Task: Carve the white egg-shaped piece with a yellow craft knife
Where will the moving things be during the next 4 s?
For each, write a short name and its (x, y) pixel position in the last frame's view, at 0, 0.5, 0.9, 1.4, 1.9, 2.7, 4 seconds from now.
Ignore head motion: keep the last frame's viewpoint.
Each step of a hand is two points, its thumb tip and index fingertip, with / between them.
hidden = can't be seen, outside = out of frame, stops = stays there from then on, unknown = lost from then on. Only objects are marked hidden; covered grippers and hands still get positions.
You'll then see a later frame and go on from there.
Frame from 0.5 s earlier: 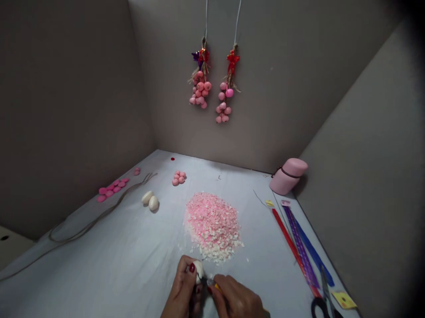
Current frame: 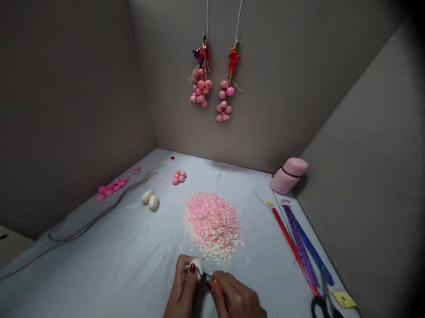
white egg-shaped piece: (197, 268) (205, 279) (199, 268) (200, 268) (208, 281) (208, 285) (201, 269)
yellow craft knife: (217, 282) (225, 269) (217, 285) (218, 283) (223, 274) (225, 272) (219, 282)
left hand: (193, 264)/(198, 272) (202, 271)/(207, 277) (193, 261)/(203, 265) (196, 259)/(201, 270) (202, 270)/(208, 280) (202, 273)/(209, 277) (197, 260)/(204, 271)
right hand: (216, 282)/(210, 287) (222, 264)/(218, 275) (215, 285)/(211, 290) (218, 281)/(211, 286) (222, 270)/(217, 279) (223, 273)/(218, 280) (219, 282)/(212, 287)

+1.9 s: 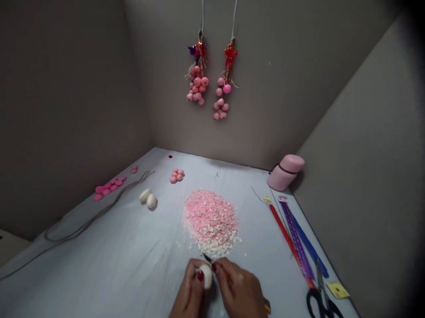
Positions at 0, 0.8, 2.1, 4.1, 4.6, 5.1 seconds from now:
white egg-shaped piece: (206, 276) (206, 281) (200, 266) (197, 265) (197, 263) (202, 272)
yellow craft knife: (221, 269) (223, 268) (217, 278) (218, 277) (214, 278) (227, 259)
left hand: (200, 266)/(206, 275) (200, 269)/(207, 273) (195, 257)/(202, 267) (193, 256)/(199, 267) (192, 254)/(198, 274) (196, 259)/(204, 266)
right hand: (220, 265)/(216, 275) (220, 268)/(216, 275) (217, 278)/(210, 282) (217, 277)/(212, 283) (214, 275)/(210, 285) (222, 260)/(219, 269)

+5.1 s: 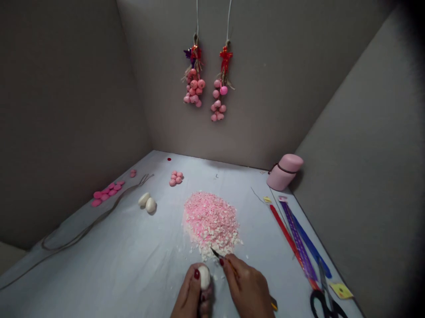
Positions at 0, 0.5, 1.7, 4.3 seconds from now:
white egg-shaped piece: (204, 277) (198, 271) stops
yellow craft knife: (229, 263) (216, 286) (217, 279) (218, 282)
left hand: (197, 264)/(205, 271) (192, 261)/(199, 281) (194, 262)/(200, 273) (197, 267)/(206, 277)
right hand: (224, 264)/(221, 274) (216, 284)/(210, 289) (217, 276)/(213, 287) (222, 275)/(217, 281)

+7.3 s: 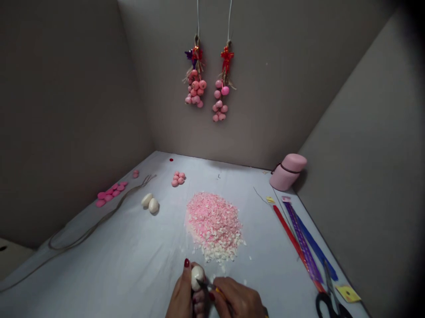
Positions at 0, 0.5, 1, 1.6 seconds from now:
white egg-shaped piece: (197, 277) (197, 282) (200, 266) (202, 265)
yellow craft knife: (218, 291) (228, 275) stops
left hand: (188, 257)/(198, 281) (190, 259)/(203, 288) (197, 256)/(205, 260) (200, 265)/(202, 256)
right hand: (217, 290)/(212, 295) (225, 275)/(220, 282) (228, 274)/(222, 278) (228, 277)/(222, 280)

